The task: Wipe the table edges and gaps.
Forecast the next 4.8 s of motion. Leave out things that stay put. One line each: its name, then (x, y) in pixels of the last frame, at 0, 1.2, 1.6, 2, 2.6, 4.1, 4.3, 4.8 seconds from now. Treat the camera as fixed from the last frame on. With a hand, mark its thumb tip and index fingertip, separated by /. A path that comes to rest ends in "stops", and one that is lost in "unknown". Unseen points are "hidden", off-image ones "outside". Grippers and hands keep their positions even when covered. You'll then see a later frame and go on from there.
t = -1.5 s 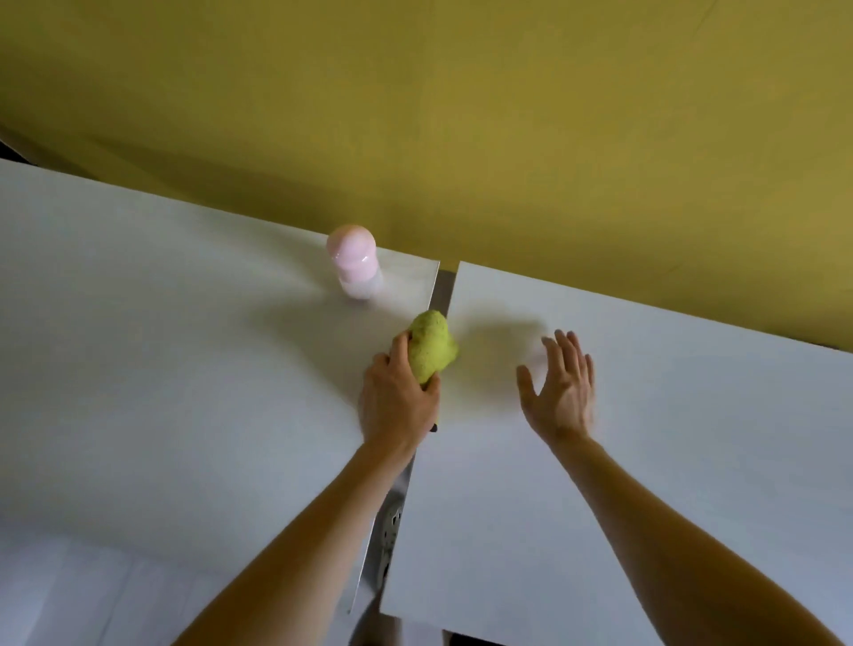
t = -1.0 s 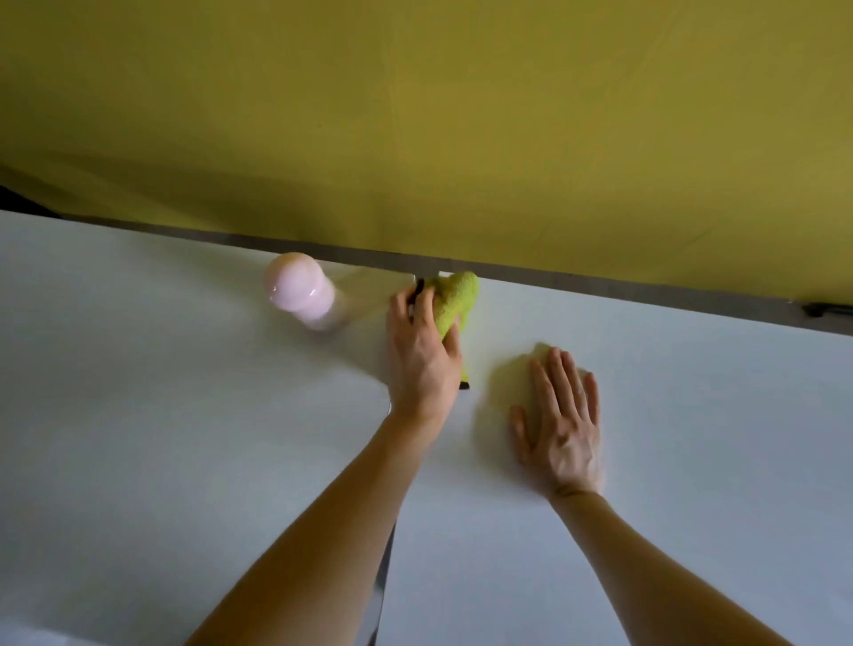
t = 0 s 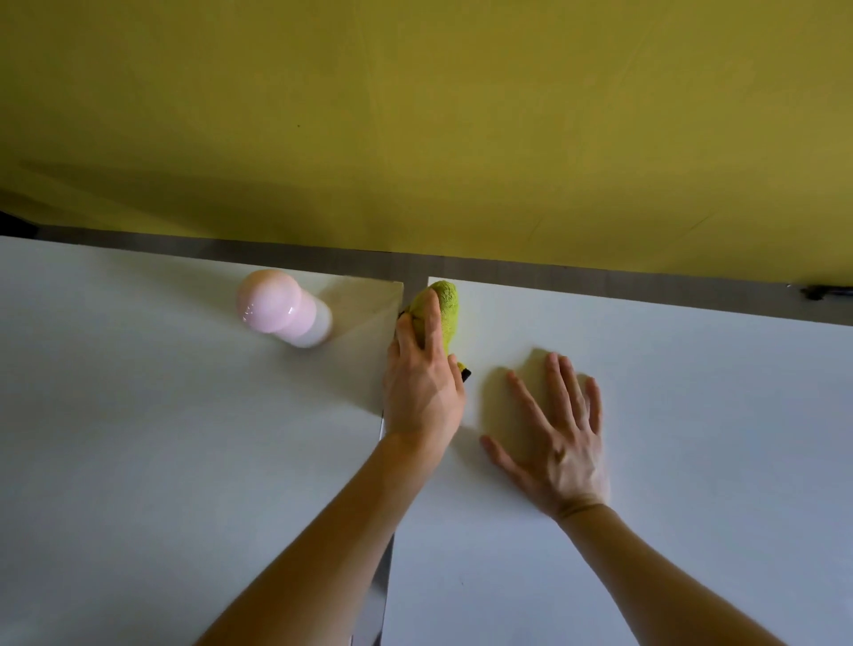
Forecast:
yellow-green cloth with black trim: (437, 324) (449, 370) (446, 382) (445, 379) (439, 447) outside (414, 619) (454, 315)
left hand: (449, 357)/(421, 294) (448, 361)/(431, 329) (442, 371)/(426, 348) (438, 366)/(424, 348) (432, 442)/(421, 411) outside/(386, 613) (406, 615)/(394, 576) (450, 307)/(441, 282)
right hand: (490, 430)/(522, 367) (497, 440)/(534, 377) (498, 440)/(534, 377) (501, 441)/(537, 377) (490, 457)/(510, 391) (483, 470)/(481, 416) (494, 454)/(481, 412) (510, 449)/(510, 402)

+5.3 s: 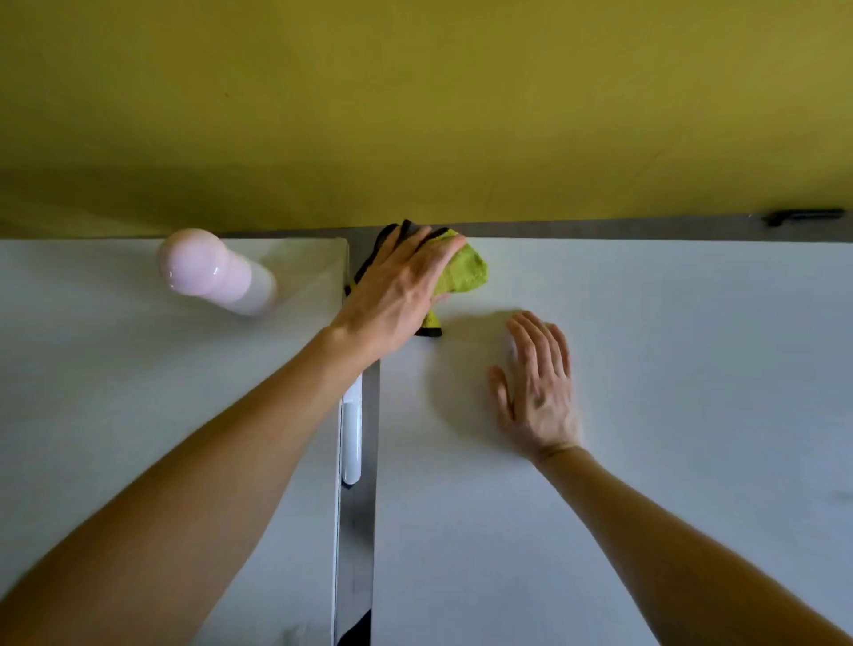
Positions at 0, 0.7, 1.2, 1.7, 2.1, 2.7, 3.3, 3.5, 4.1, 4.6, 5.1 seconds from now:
yellow-green cloth with black trim: (433, 270) (477, 188) (440, 225) (504, 233) (428, 233) (416, 230) (440, 227) (540, 222) (626, 217) (499, 224) (530, 224)
left hand: (444, 291)/(451, 233) (413, 287)/(384, 240) (447, 323)/(425, 278) (442, 321)/(423, 274) (444, 322)/(423, 276) (438, 321)/(418, 273) (432, 320)/(412, 271) (432, 316)/(412, 270) (431, 315)/(413, 269) (430, 315)/(412, 268) (417, 323)/(442, 283)
right hand: (500, 363)/(518, 321) (493, 201)/(506, 169) (436, 207)/(450, 206) (486, 229)/(510, 242) (422, 234)/(446, 240) (407, 234)/(432, 237) (428, 232)/(453, 234) (526, 223)/(554, 232) (614, 216)/(649, 236) (485, 228)/(514, 235) (502, 222)/(521, 235)

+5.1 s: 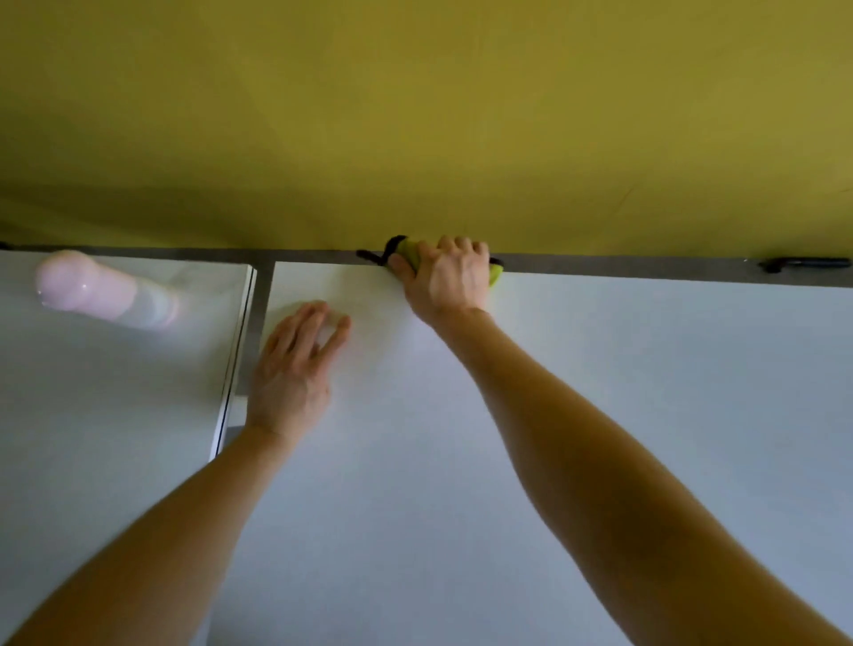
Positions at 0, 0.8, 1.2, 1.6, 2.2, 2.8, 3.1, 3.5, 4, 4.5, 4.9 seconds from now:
yellow-green cloth with black trim: (433, 260) (625, 265) (784, 273) (509, 267) (545, 268) (769, 272) (630, 270) (831, 275) outside outside outside
left hand: (311, 350)/(339, 312) (622, 355)/(603, 308) (618, 352)/(591, 308) (610, 355)/(583, 310) (613, 353)/(582, 314) (620, 348)/(591, 307) (616, 351)/(590, 309) (619, 350)/(595, 307) (670, 350)/(638, 321) outside outside
right hand: (400, 257)/(429, 270) (606, 254)/(626, 282) (778, 272)/(805, 287) (508, 272)/(499, 263) (532, 270)/(540, 275) (728, 260)/(753, 286) (613, 282)/(624, 282) (797, 271)/(817, 293) outside outside outside

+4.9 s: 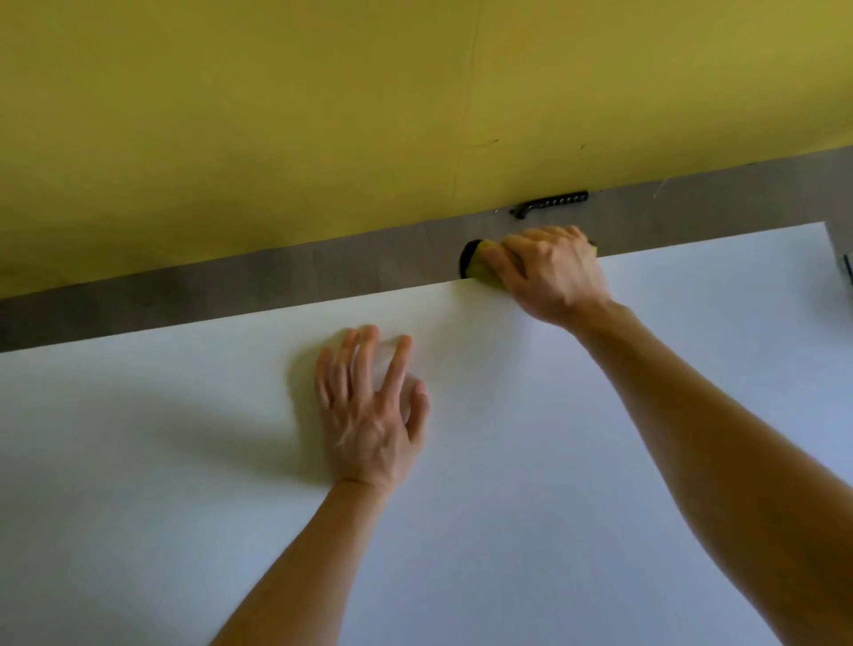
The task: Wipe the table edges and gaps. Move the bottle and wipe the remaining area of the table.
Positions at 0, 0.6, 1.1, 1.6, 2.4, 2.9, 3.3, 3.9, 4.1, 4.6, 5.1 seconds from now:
yellow-green cloth with black trim: (507, 260) (592, 245) (540, 253) (505, 266) (788, 209) outside outside outside outside outside outside
left hand: (410, 376)/(397, 337) (410, 374)/(399, 336) (409, 372)/(401, 335) (419, 368)/(403, 335) (614, 332)/(600, 294) (612, 332)/(598, 295) (757, 442)/(722, 411) outside outside outside outside
right hand: (492, 251)/(518, 275) (581, 239)/(597, 254) (528, 262)/(545, 250) (497, 276)/(515, 268) (800, 203)/(802, 221) outside outside outside outside outside outside

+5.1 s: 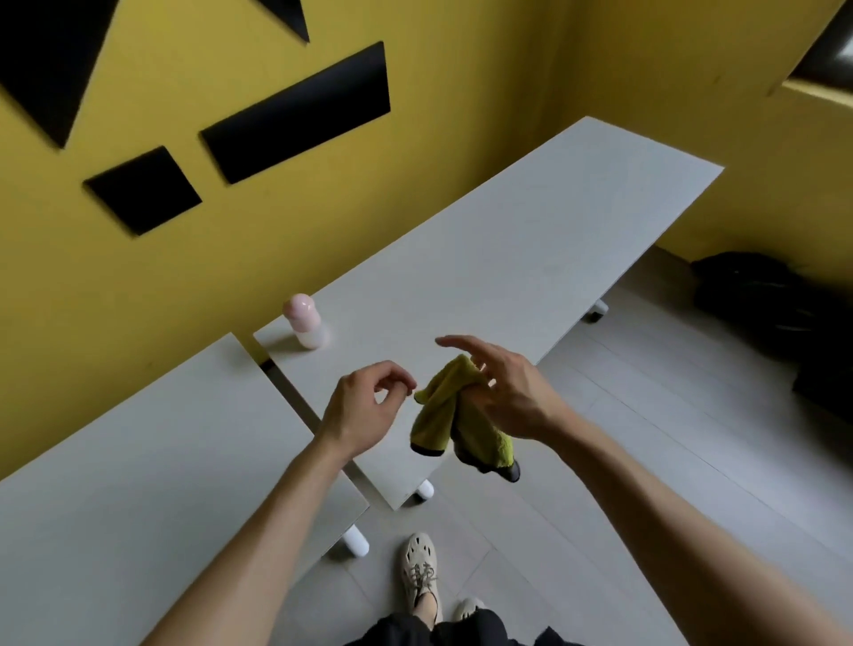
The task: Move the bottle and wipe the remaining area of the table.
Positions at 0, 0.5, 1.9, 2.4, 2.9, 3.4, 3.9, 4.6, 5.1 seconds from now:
yellow-green cloth with black trim: (460, 416) (414, 304) (406, 325) (382, 336) (369, 371) (403, 376) (380, 440) (406, 426) (393, 435)
left hand: (406, 384)/(412, 383) (375, 295)/(369, 287) (364, 324)/(354, 332) (362, 348)/(365, 336) (333, 335)/(330, 300) (352, 496)/(287, 430) (360, 501)/(287, 440) (358, 502)/(287, 437) (354, 507)/(287, 434)
right hand: (471, 387)/(437, 340) (479, 297)/(481, 293) (432, 298)/(421, 288) (395, 320)/(381, 275) (404, 336)/(413, 326) (381, 386)/(381, 351) (359, 455)/(343, 417) (399, 437)/(375, 405) (366, 448)/(354, 413)

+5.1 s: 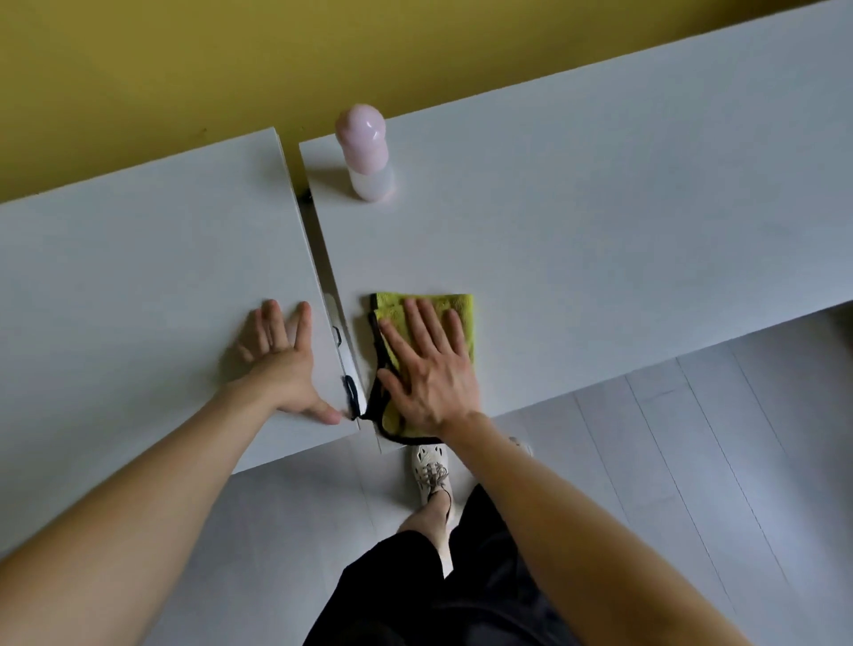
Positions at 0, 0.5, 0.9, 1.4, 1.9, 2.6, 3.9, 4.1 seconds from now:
yellow-green cloth with black trim: (421, 365) (532, 300) (531, 230) (481, 267) (472, 252) (366, 254) (345, 191) (386, 185)
pink bottle with rounded cap: (365, 153) (365, 153) (365, 153) (365, 153) (358, 155) (191, 186) stops
left hand: (342, 423)/(297, 300) (398, 323)/(352, 215) (406, 322)/(345, 228) (402, 325)/(340, 233) (398, 185)/(335, 172) (239, 187)/(192, 201) (293, 265)/(206, 243) (292, 263)/(229, 236)
right hand: (381, 366)/(385, 315) (490, 303)/(505, 253) (501, 235)/(499, 190) (458, 285)/(432, 244) (449, 274)/(425, 230) (332, 265)/(315, 227) (315, 189)/(313, 152) (364, 180)/(357, 145)

